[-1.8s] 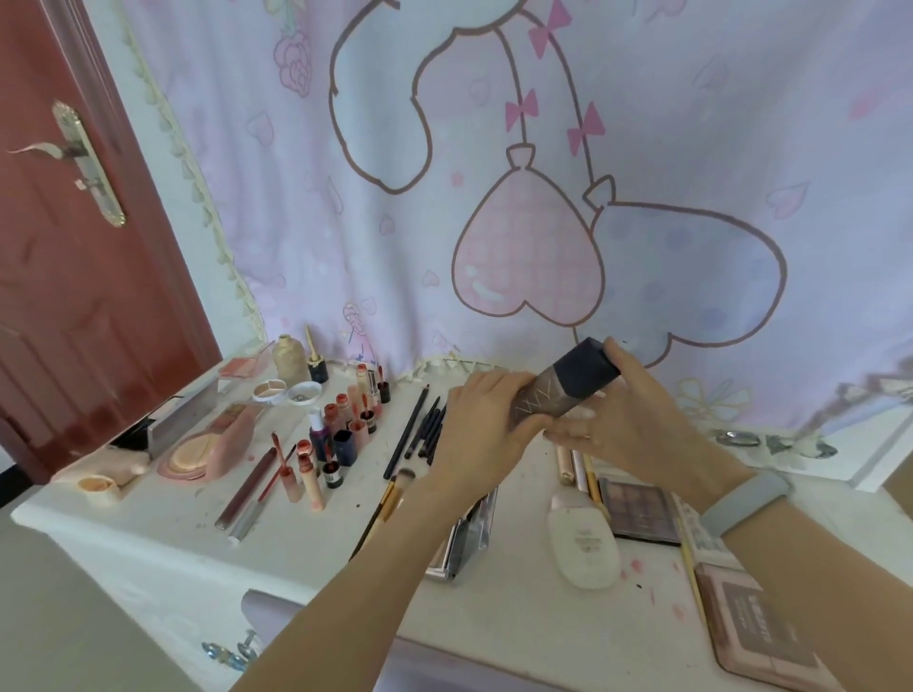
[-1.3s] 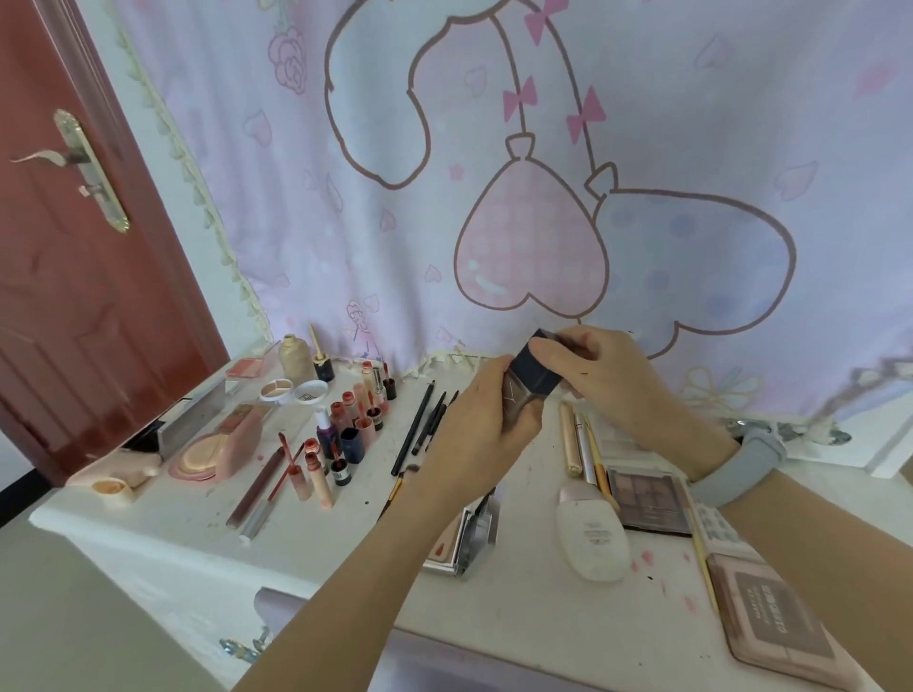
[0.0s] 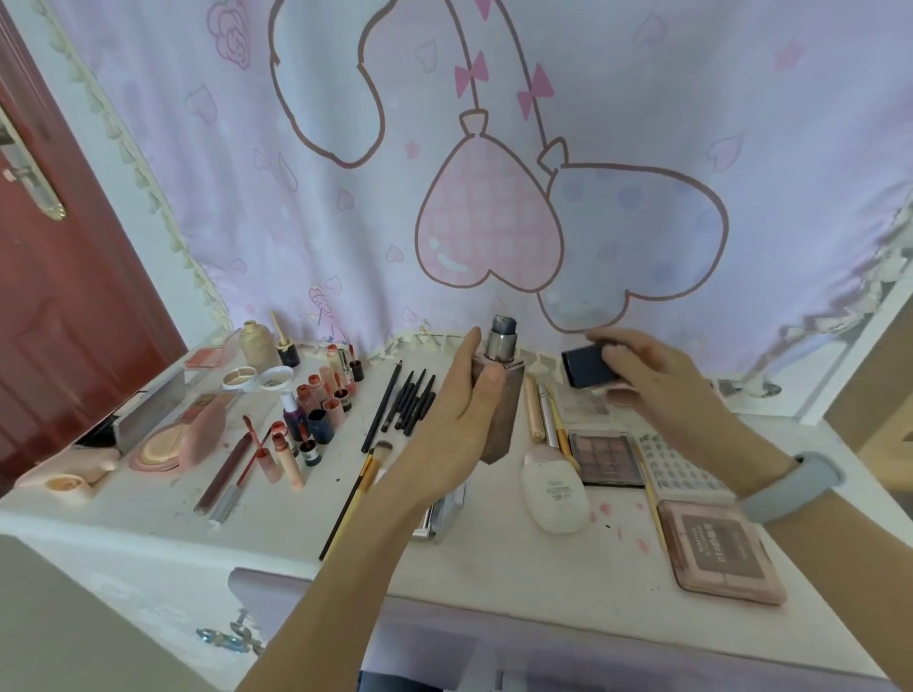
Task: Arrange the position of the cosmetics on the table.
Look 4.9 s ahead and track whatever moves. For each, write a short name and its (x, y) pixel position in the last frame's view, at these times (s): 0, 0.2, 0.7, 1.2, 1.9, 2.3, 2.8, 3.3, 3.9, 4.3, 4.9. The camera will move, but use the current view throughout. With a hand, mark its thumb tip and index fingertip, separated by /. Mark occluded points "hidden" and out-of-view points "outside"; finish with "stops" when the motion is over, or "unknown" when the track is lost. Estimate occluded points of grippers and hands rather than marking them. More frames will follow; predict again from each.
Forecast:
foundation pump bottle: (499, 399) (533, 460) (508, 536) (499, 528) (492, 503) stops
black square bottle cap: (589, 365) (614, 429) (567, 546) (543, 545) (522, 518) stops
gold mascara tube: (536, 422) (536, 422) (536, 422) (536, 422) (536, 422) (536, 422) (500, 385) (460, 345) (355, 435) (274, 475) (250, 507)
mascara wand with gold handle: (531, 388) (531, 388) (531, 388) (531, 388) (531, 388) (531, 388) (519, 368) (504, 343) (383, 408) (304, 444) (289, 472)
left hand: (497, 359)/(486, 322) (534, 433)/(544, 399) (516, 530)/(514, 495) (505, 557)/(479, 505) (484, 536)/(472, 521) (453, 535)/(441, 518) (411, 404)/(409, 383) (419, 371)/(405, 330) (359, 435)/(362, 443) (285, 471)/(288, 485) (247, 506)/(263, 531)
right hand: (602, 344)/(582, 330) (622, 420)/(619, 411) (573, 559)/(564, 512) (533, 567)/(542, 498) (528, 545)/(523, 500) (553, 487)/(553, 470) (510, 402)/(519, 386) (486, 338)/(490, 331) (377, 346)/(353, 347) (267, 413)/(278, 414) (256, 452)/(266, 461)

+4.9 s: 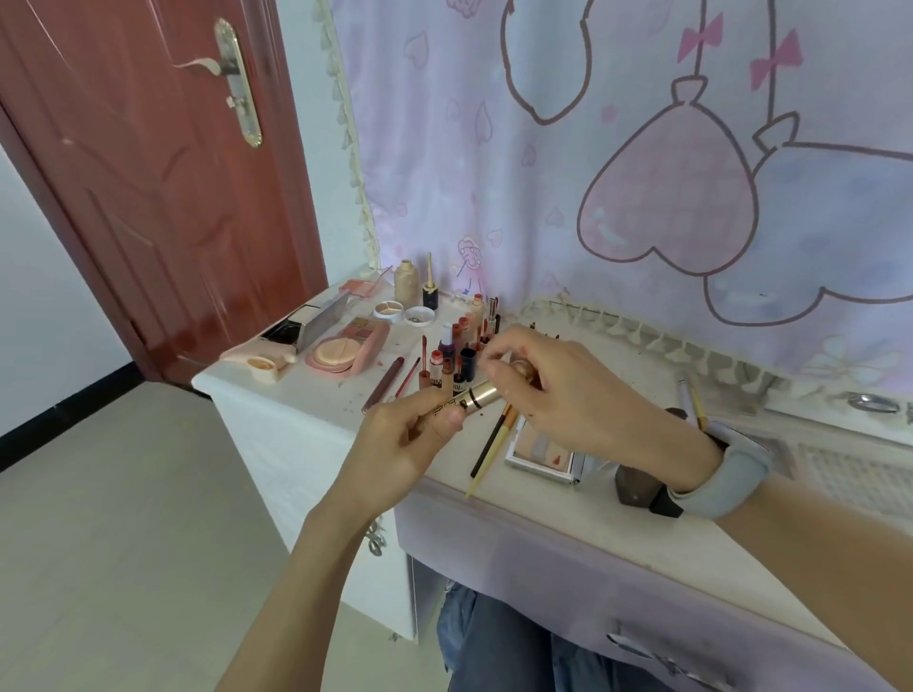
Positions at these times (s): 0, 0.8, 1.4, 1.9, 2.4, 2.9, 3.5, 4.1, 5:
gold mascara tube: (451, 408) (473, 403) (607, 339) (628, 365) (616, 360) (613, 363) (620, 363) (617, 371) (617, 371)
mascara wand with gold handle: (502, 382) (557, 352) (686, 314) (686, 347) (627, 372) (630, 368) (632, 374) stops
slim silver mascara tube: (695, 400) (695, 400) (695, 400) (695, 400) hidden hidden hidden hidden (681, 288)
left hand: (464, 403)/(456, 431) (466, 398)/(469, 438) (602, 356)/(593, 364) (620, 370)/(607, 364) (616, 362)/(599, 360) (618, 368)/(607, 358) (618, 368)/(606, 361) (603, 348)/(600, 341) (604, 295)/(601, 322)
right hand: (481, 358)/(481, 370) (566, 344)/(547, 342) (698, 330)/(700, 330) (683, 361)/(678, 359) (630, 372)/(635, 381) (627, 377)/(644, 395) (629, 383)/(630, 388) (668, 380)/(672, 376) (675, 270)/(665, 286)

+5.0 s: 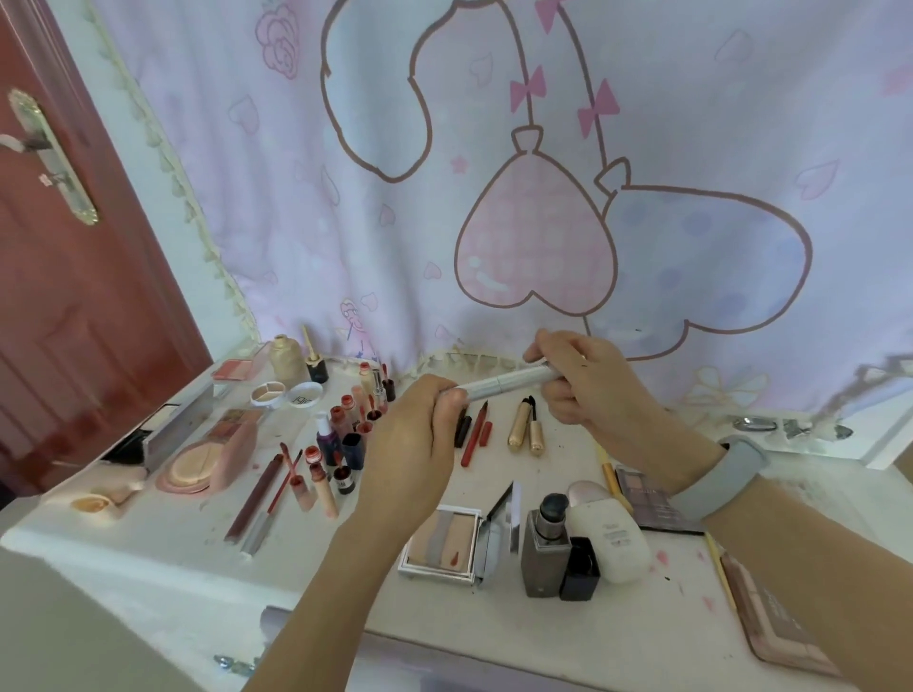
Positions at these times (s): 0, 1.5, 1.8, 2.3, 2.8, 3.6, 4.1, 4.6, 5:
slim silver mascara tube: (525, 377) (475, 369) (464, 389) (463, 315) (356, 568) (351, 532) (350, 506) (374, 515) (326, 517)
thin mascara wand with silver handle: (468, 391) (431, 417) (414, 424) (285, 417) (298, 563) (315, 549) (314, 536) (267, 535) (289, 505)
left hand: (455, 384)/(464, 409) (409, 392)/(430, 411) (426, 411)/(422, 417) (263, 432)/(273, 437) (286, 584)/(281, 587) (316, 573)/(302, 569) (314, 558)/(300, 574) (292, 547)/(277, 536) (298, 513)/(287, 501)
right hand: (536, 334)/(528, 355) (492, 348)/(475, 328) (468, 338)/(464, 369) (490, 325)/(478, 310) (365, 570)/(357, 568) (349, 575)/(341, 547) (364, 531)/(359, 536) (366, 522)/(368, 513) (324, 529)/(333, 520)

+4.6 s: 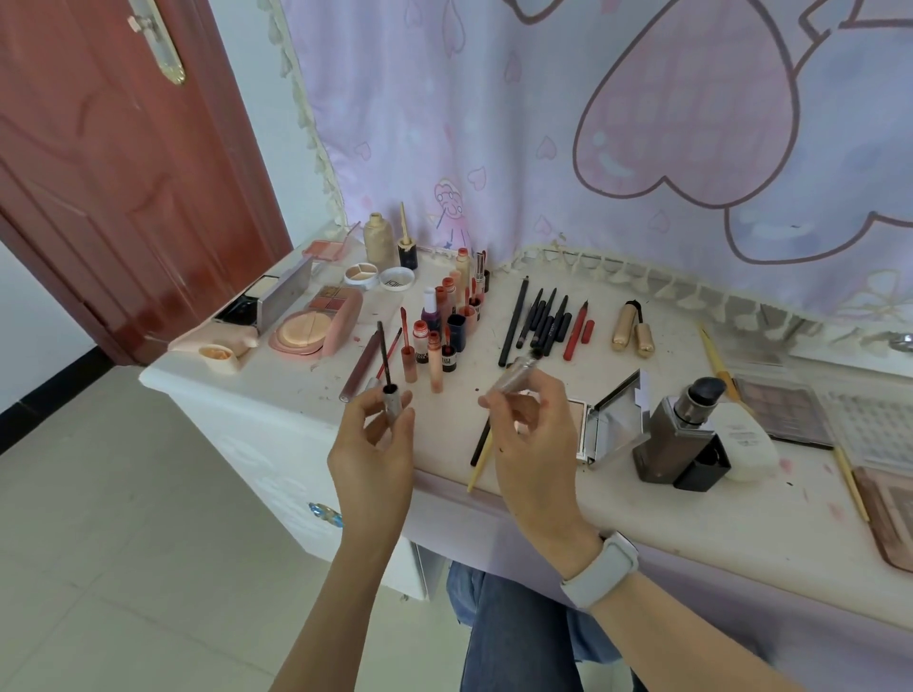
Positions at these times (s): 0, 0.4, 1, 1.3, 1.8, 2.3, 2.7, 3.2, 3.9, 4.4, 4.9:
slim silver mascara tube: (509, 380) (439, 386) (433, 378) stops
thin mascara wand with silver handle: (389, 392) (401, 373) stops
yellow makeup brush with pale bristles: (720, 370) (720, 370) (720, 370) (720, 370) (720, 370) (720, 370) hidden hidden hidden (701, 212) (493, 406)
left hand: (409, 408)/(400, 395) (409, 381)/(396, 370) (404, 379)/(393, 362) (408, 383)/(382, 352) (419, 367)/(412, 340) (631, 301)/(628, 281) (563, 355)/(564, 330) (511, 444)/(475, 414) (530, 473)/(468, 438) (535, 475)/(474, 427) (460, 493)/(424, 448)
right hand: (489, 390)/(499, 379) (435, 398)/(441, 392) (431, 387)/(438, 385) (431, 393)/(442, 375) (525, 408)/(505, 390) (713, 333)/(716, 339) (699, 333)/(694, 329) (689, 339)/(689, 330) (691, 320)/(691, 327) (722, 190)/(709, 185) (492, 452)/(471, 453)

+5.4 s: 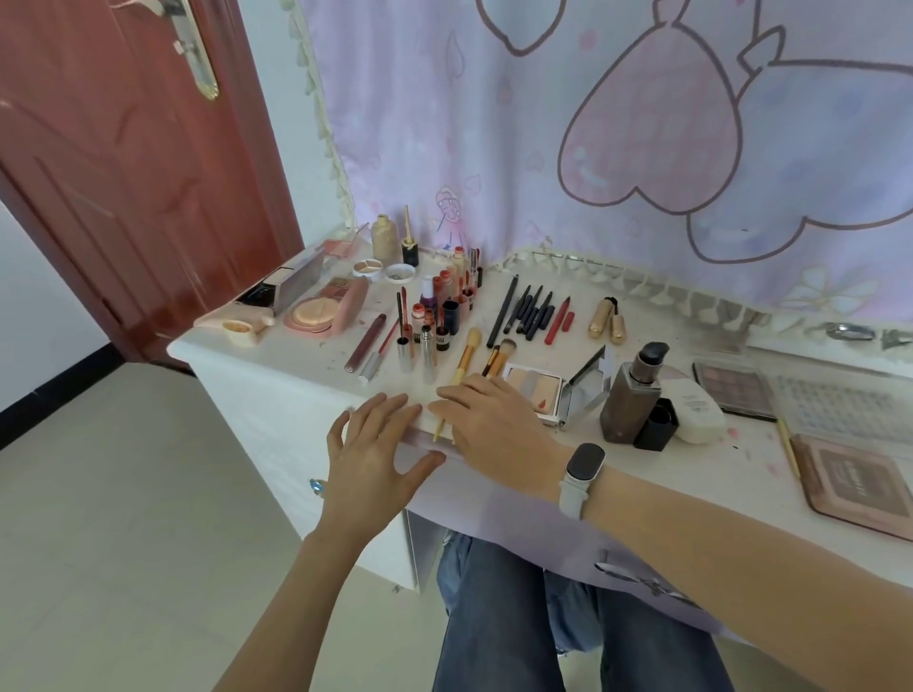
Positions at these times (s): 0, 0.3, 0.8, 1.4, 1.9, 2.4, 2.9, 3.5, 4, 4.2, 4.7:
dark nine-pan eyeshadow palette: (736, 390) (736, 390) (736, 390) (724, 387) (837, 331) (818, 185) (747, 165) (683, 277) (667, 324) stops
left hand: (439, 455)/(417, 410) (450, 440)/(440, 406) (735, 508)/(742, 479) (759, 509)/(756, 491) (791, 410)/(847, 400) (806, 148)/(825, 177) (740, 139)/(735, 164) (665, 247)/(685, 270) (633, 283)/(634, 286) (633, 304)/(640, 293) (623, 339)/(641, 333)
right hand: (437, 437)/(440, 410) (506, 440)/(481, 430) (768, 407)/(755, 374) (719, 404)/(706, 360) (817, 342)/(826, 298) (793, 240)/(786, 167) (745, 203)/(711, 185) (738, 220)/(712, 216) (698, 266)/(673, 261) (687, 269)/(673, 277) (697, 299)/(674, 289)

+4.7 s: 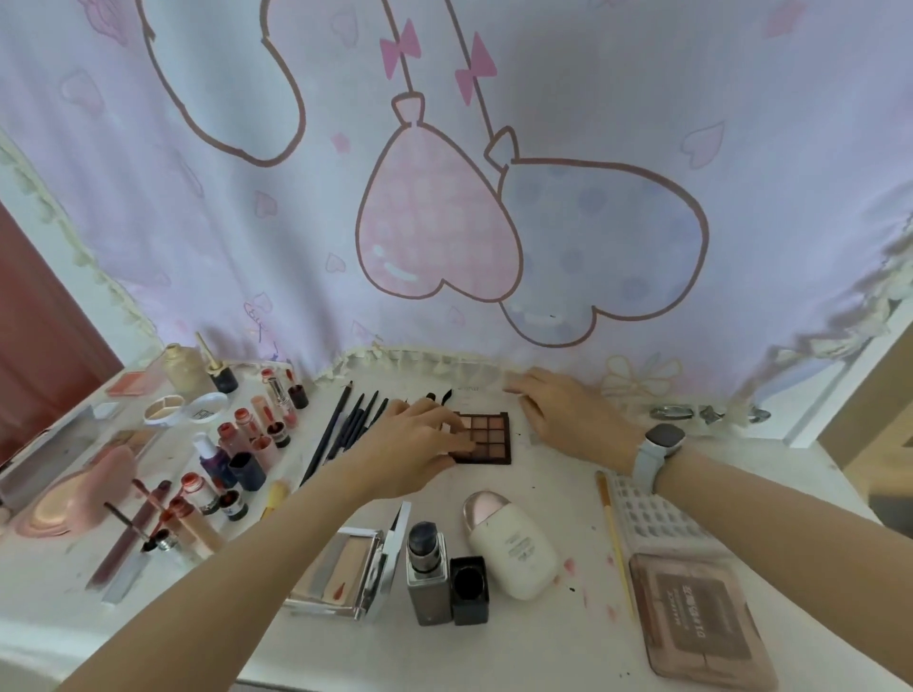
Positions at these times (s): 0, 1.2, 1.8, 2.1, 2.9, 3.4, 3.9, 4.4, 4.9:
small white eyeshadow palette with clear lid: hidden (525, 376) (489, 344) (515, 368) (549, 459) stops
thin yellow eye brush: (613, 532) (613, 532) (613, 532) (613, 532) (613, 532) (613, 532) (613, 532) (613, 532) (600, 548)
left hand: (457, 453)/(478, 438) (462, 355)/(476, 360) (493, 309)/(507, 320) (501, 327)/(521, 344) (508, 415)/(506, 425) (526, 425)/(516, 424) (561, 502)/(560, 474) (580, 506)/(570, 481) (569, 510)/(579, 484)
right hand: (524, 394)/(504, 383) (512, 384)/(509, 332) (511, 378)/(476, 323) (552, 343)/(523, 310) (567, 384)/(547, 385) (575, 378)/(550, 376) (652, 547)/(633, 536) (641, 637)/(636, 618) outside/(603, 643)

